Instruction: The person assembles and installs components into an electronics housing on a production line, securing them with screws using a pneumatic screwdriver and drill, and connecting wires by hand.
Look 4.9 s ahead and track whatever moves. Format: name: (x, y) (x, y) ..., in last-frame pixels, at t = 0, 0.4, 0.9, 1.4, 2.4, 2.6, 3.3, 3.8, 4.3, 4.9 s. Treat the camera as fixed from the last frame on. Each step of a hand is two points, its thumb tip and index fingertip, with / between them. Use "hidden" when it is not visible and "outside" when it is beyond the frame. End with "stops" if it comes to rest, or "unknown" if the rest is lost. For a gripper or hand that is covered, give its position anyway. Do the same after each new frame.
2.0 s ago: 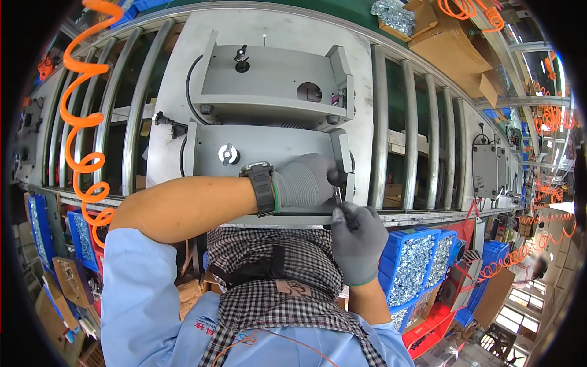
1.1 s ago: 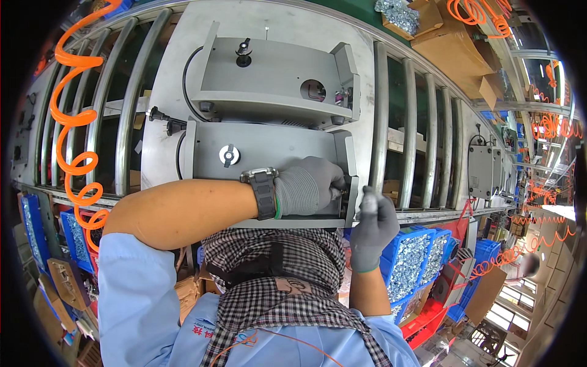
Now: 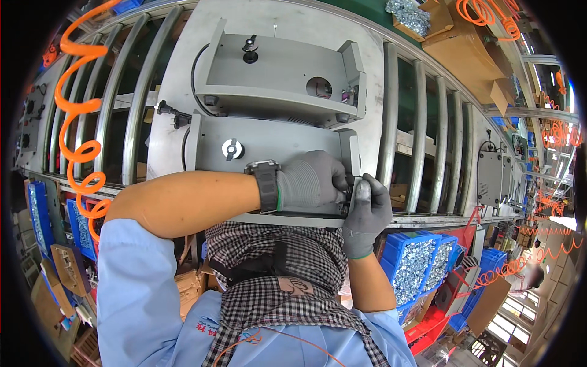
silver flange nut: hidden hidden (399, 257) (356, 153) hidden hidden hidden hidden hidden hidden
left hand: (340, 195)/(333, 190) (317, 183)/(317, 183) (311, 186)/(311, 174) (351, 157)/(356, 157) (342, 207)/(329, 211) (341, 208)/(326, 202) (342, 215)/(323, 209) (336, 216)/(319, 204) (339, 218)/(322, 209) (344, 215)/(323, 209)
right hand: (365, 183)/(365, 175) (398, 237)/(406, 232) (400, 256)/(403, 252) (351, 168)/(361, 155) (350, 183)/(356, 178) stops

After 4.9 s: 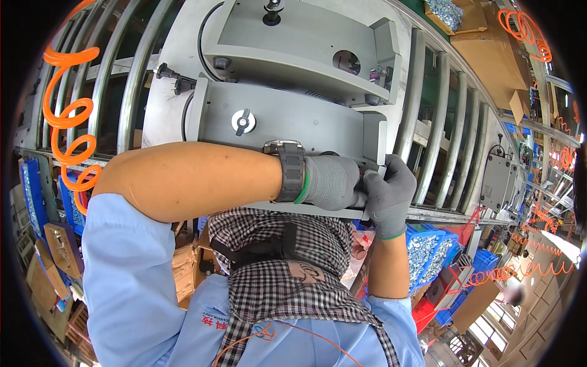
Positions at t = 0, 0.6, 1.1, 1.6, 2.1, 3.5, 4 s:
left hand: (358, 203)/(335, 193) (353, 206)/(335, 193) (349, 206)/(334, 190) (337, 191)/(332, 179) unknown
right hand: (369, 172)/(372, 165) (370, 175)/(373, 168) (366, 172)/(371, 165) (368, 132)/(382, 121) (345, 65)/(363, 47) (394, 78)/(387, 62) (393, 76)/(388, 60)

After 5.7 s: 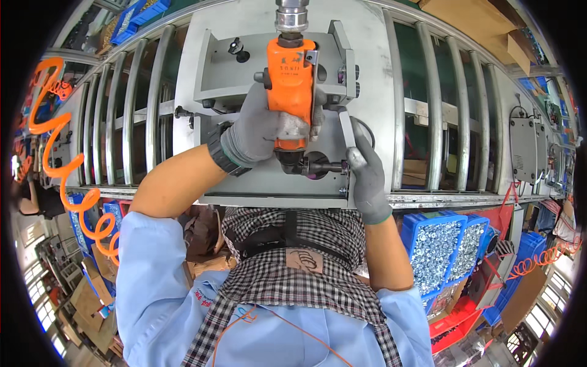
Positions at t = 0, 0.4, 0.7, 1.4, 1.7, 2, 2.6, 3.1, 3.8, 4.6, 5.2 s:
small black screws: hidden hidden hidden hidden hidden hidden hidden (376, 337) (382, 188) hidden hidden
left hand: (304, 127)/(318, 95) (297, 121)/(314, 94) (309, 123)/(318, 96) (310, 132)/(317, 107) outside unknown
right hand: (353, 149)/(349, 121) (353, 147)/(348, 114) (355, 146)/(351, 112) (349, 148)/(350, 123) (342, 155)/(343, 137) (328, 149)/(327, 132) (399, 287)/(403, 289) (377, 334)/(376, 336) (385, 199)/(394, 194) (396, 92)/(404, 79) (359, 59)/(365, 57)

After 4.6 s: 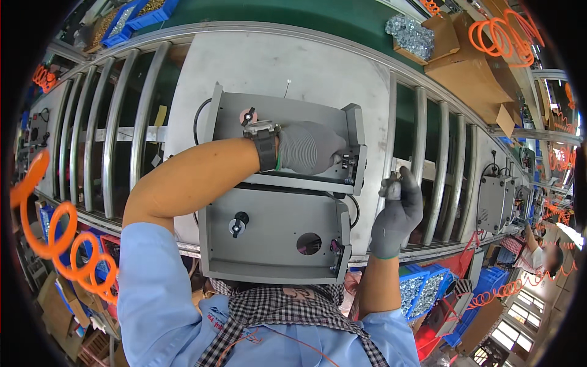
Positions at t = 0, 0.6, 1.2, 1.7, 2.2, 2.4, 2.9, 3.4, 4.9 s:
left hand: (333, 158)/(333, 154) (339, 163)/(341, 154) (312, 240)/(316, 229) (317, 238)/(318, 228) (318, 240)/(313, 231) (321, 233)/(322, 222) (315, 226)/(317, 213) (213, 268)/(207, 263) (229, 307)/(236, 305)
right hand: (391, 182)/(400, 167) (365, 144)/(370, 140) (358, 215)/(361, 207) (352, 214)/(354, 206) (348, 216)/(350, 208) (350, 213)/(352, 204) (329, 202)/(330, 195) (310, 214)/(302, 192) (332, 17)/(338, 4)

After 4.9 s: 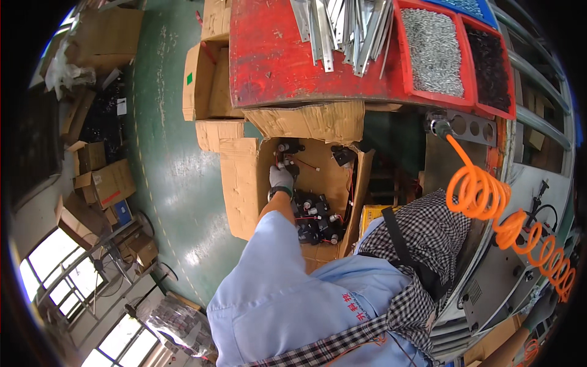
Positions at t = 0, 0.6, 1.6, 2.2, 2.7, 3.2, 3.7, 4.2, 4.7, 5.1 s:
black wire-feed motor with red leads: (286, 167) (433, 224) (488, 361) hidden (502, 362) (514, 290) (514, 302) stops
black wire-feed motor with red leads: (289, 148) (449, 232) (498, 315) (498, 315) (498, 315) (498, 315) (482, 309) (496, 344) (471, 330) (478, 296)
left hand: (278, 160)/(280, 167) (418, 277)/(410, 268) (503, 340)/(520, 330) (512, 338)/(512, 338) (512, 305)/(512, 304) (531, 294)/(532, 297) (494, 293)/(493, 296) (499, 335)/(504, 331) (477, 293)/(477, 293) (497, 308)/(497, 305)
right hand: (550, 289)/(553, 287) (471, 274)/(482, 252) (477, 342)/outside unknown

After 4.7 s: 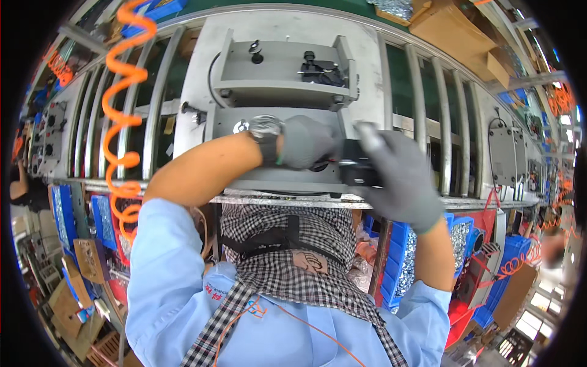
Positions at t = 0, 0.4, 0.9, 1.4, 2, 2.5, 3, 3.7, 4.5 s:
black wire-feed motor with red leads: (359, 165) (317, 156) (339, 167) (336, 169) (323, 156) (323, 156) (321, 162) stops
gray metal housing: (280, 151) (280, 151) (285, 153) (295, 152) (277, 156) stops
bunch of long silver screws: hidden hidden hidden hidden (395, 311) (399, 320) (400, 311) (402, 320) (409, 226)
left hand: (314, 158)/(322, 149) (330, 116)/(335, 108) (316, 179)/(334, 147) (330, 180)/(335, 158) (304, 164)/(324, 132) (306, 167)/(320, 124) (309, 143)/(316, 111) (305, 129)/(314, 103) (316, 130)/(323, 111)
right hand: (366, 178)/(359, 124) (328, 171)/(318, 143) (336, 196)/(359, 166) (336, 188)/(359, 167) (391, 309)/(399, 311) (401, 318)/(400, 319) (399, 309)/(402, 310) (405, 317)/(403, 315) (414, 233)/(416, 225)

